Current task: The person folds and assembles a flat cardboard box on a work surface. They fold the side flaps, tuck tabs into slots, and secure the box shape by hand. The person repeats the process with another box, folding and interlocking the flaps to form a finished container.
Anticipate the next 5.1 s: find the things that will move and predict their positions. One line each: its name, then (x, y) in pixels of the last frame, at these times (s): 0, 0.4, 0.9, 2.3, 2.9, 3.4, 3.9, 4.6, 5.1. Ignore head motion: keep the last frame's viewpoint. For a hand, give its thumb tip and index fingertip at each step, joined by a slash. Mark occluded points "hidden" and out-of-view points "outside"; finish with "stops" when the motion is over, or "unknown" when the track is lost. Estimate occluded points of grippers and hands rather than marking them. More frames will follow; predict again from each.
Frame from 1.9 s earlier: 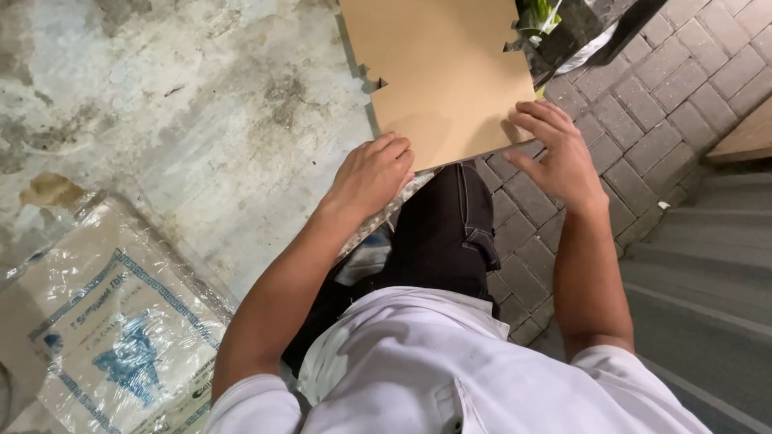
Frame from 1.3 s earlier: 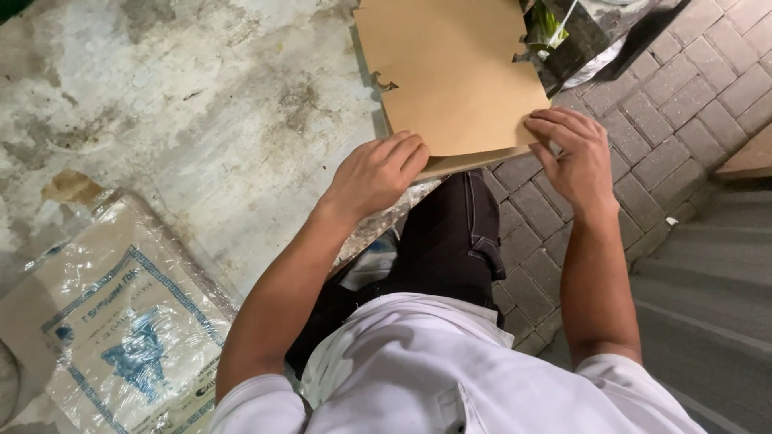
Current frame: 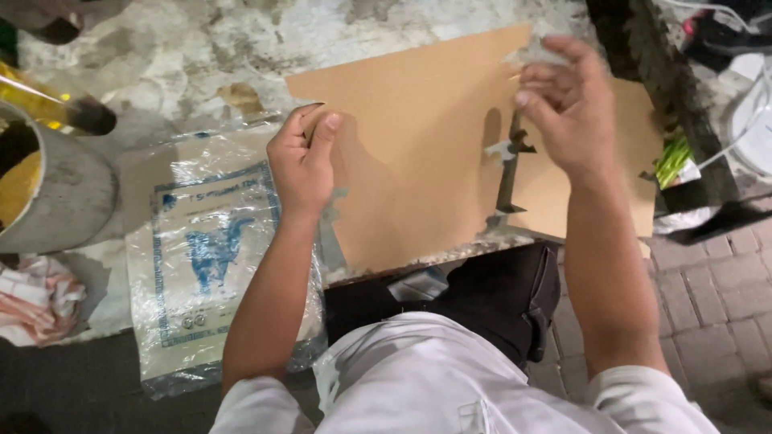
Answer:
brown die-cut cardboard box blank: (416, 151) (375, 168) (382, 166) (368, 169) (367, 167) (366, 166) (370, 169) (391, 194) (392, 193)
left hand: (332, 117)/(331, 117) (305, 121)/(299, 121) (405, 277)/(398, 252) (408, 247)/(403, 215) (403, 226)/(405, 198) (404, 226)/(403, 197) (409, 229)/(408, 200) (382, 220)/(383, 202) (350, 247)/(315, 219)
right hand: (519, 93)/(545, 45) (443, 182)/(446, 160) (459, 207)/(471, 180) (420, 219)/(406, 210) (404, 216)/(409, 190) (405, 228)/(406, 206) (412, 242)/(413, 221) (428, 272)/(427, 255) (411, 264)/(423, 230)

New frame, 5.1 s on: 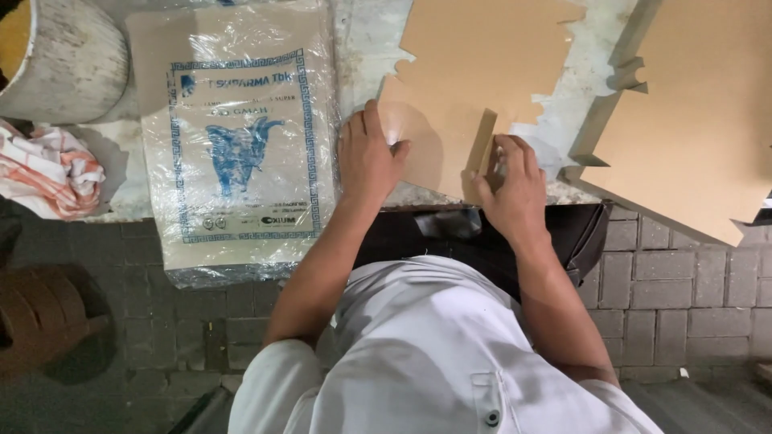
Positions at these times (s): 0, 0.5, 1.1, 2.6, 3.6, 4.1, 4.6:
brown die-cut cardboard box blank: (473, 82) (474, 90) (473, 87) (474, 88) (467, 97) stops
left hand: (406, 144)/(371, 102) (407, 150)/(398, 127) (434, 148)/(435, 122) (431, 173)/(426, 167) (421, 202)/(406, 169) (486, 207)/(503, 165) (493, 207)/(503, 170)
right hand: (476, 176)/(501, 136) (429, 167)/(426, 140) (448, 159)/(439, 115) (451, 140)/(449, 115) (506, 209)/(537, 177) (508, 205)/(540, 178) (494, 213)/(511, 182)

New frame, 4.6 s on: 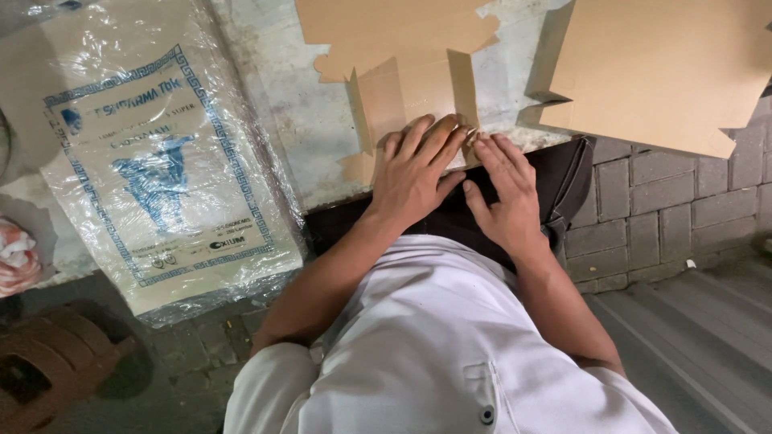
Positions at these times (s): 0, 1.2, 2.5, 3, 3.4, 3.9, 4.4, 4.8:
brown die-cut cardboard box blank: (404, 51) (407, 59) (377, 70) (377, 65) (382, 67) (390, 65) (391, 62) (393, 55)
left hand: (465, 170)/(466, 128) (463, 186)/(469, 155) (364, 191)/(358, 187) (361, 195)/(353, 167) (357, 216)/(345, 192) (369, 188)/(342, 165) (342, 174)/(350, 162) (373, 179)/(349, 150)
right hand: (466, 180)/(477, 142) (474, 194)/(490, 161) (380, 203)/(362, 159) (378, 201)/(360, 168) (378, 208)/(375, 170) (450, 185)/(484, 128) (483, 151)/(481, 125) (450, 174)/(463, 134)

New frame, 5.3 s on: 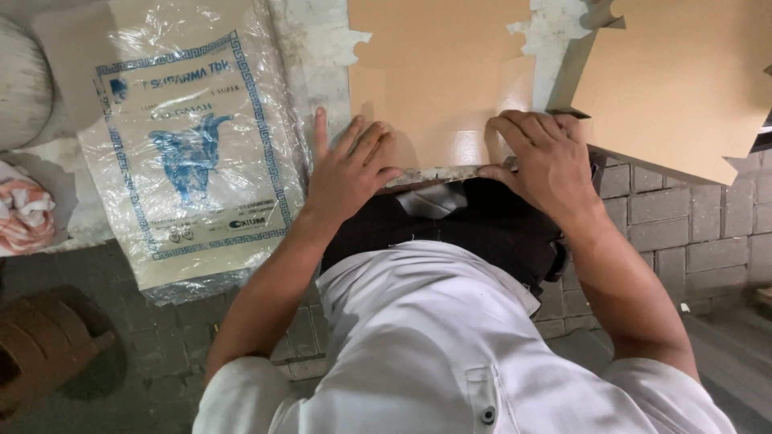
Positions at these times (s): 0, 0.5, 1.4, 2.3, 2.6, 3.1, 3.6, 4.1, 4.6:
brown die-cut cardboard box blank: (439, 51) (439, 54) (438, 72) (448, 69) (445, 60) (434, 72) (423, 111) (425, 117) (416, 115)
left hand: (407, 167)/(389, 136) (403, 140)/(385, 139) (436, 160)/(453, 138) (407, 142)/(366, 85) (401, 134)/(355, 74) (398, 165)/(383, 145) (367, 167)/(353, 129) (458, 203)/(415, 145) (381, 134)/(324, 103)
right hand: (481, 174)/(495, 121) (487, 138)/(494, 133) (459, 141)/(472, 105) (476, 138)/(513, 70) (517, 126)/(526, 79) (488, 150)/(517, 115) (465, 201)/(479, 189) (470, 210)/(487, 158) (483, 145)/(517, 108)

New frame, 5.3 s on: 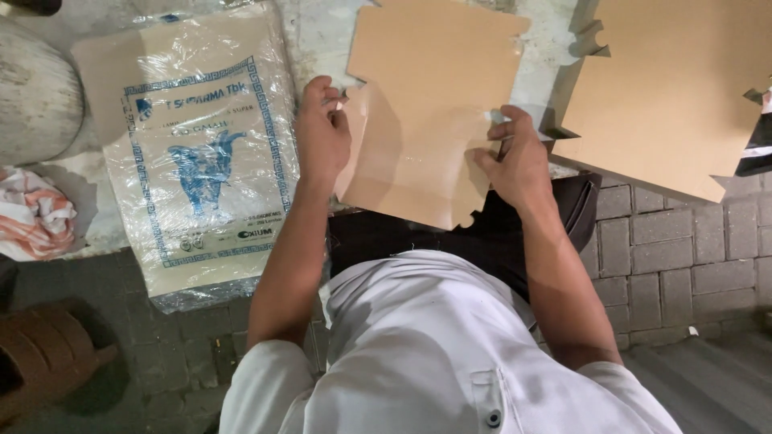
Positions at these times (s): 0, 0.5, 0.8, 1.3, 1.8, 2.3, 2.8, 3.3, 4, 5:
left hand: (336, 111)/(332, 81) (463, 212)/(449, 147) (426, 188)/(435, 170) (418, 192)/(430, 178) (442, 174)/(427, 142) (435, 165)/(405, 96) (440, 167)/(400, 107) (403, 74)/(397, 48) (393, 74)/(397, 79) (419, 85)/(420, 62)
right hand: (477, 154)/(504, 111) (470, 187)/(470, 168) (448, 188)/(454, 147) (452, 165)/(454, 162) (446, 151)/(454, 151) (446, 162)/(462, 143) (452, 165)/(471, 138) (468, 152)/(473, 143) (449, 161)/(459, 147) (448, 150)/(459, 142)

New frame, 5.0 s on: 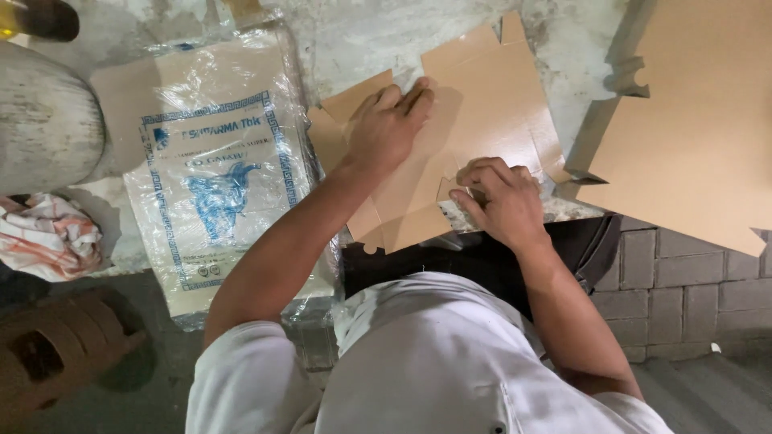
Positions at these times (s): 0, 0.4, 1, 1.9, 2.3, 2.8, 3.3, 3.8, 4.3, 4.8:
brown die-cut cardboard box blank: (434, 135) (429, 144) (438, 156) (422, 149) (421, 142) (424, 143) (417, 136) (430, 147) (434, 149) (439, 142)
left hand: (426, 115)/(427, 92) (462, 61)/(443, 22) (446, 90)/(465, 67) (454, 94)/(466, 63) (446, 97)/(460, 59) (454, 94)/(465, 60) (458, 96)/(465, 61) (464, 97)/(474, 62) (462, 96)/(477, 62) (461, 91)/(478, 62)
right hand: (454, 190)/(466, 181) (494, 206)/(496, 199) (497, 226)/(508, 200) (518, 192)/(486, 178) (519, 181)/(505, 177) (484, 160)/(481, 153) (460, 173)/(502, 113) (468, 215)/(527, 187) (472, 212)/(517, 183) (475, 194)/(508, 170)

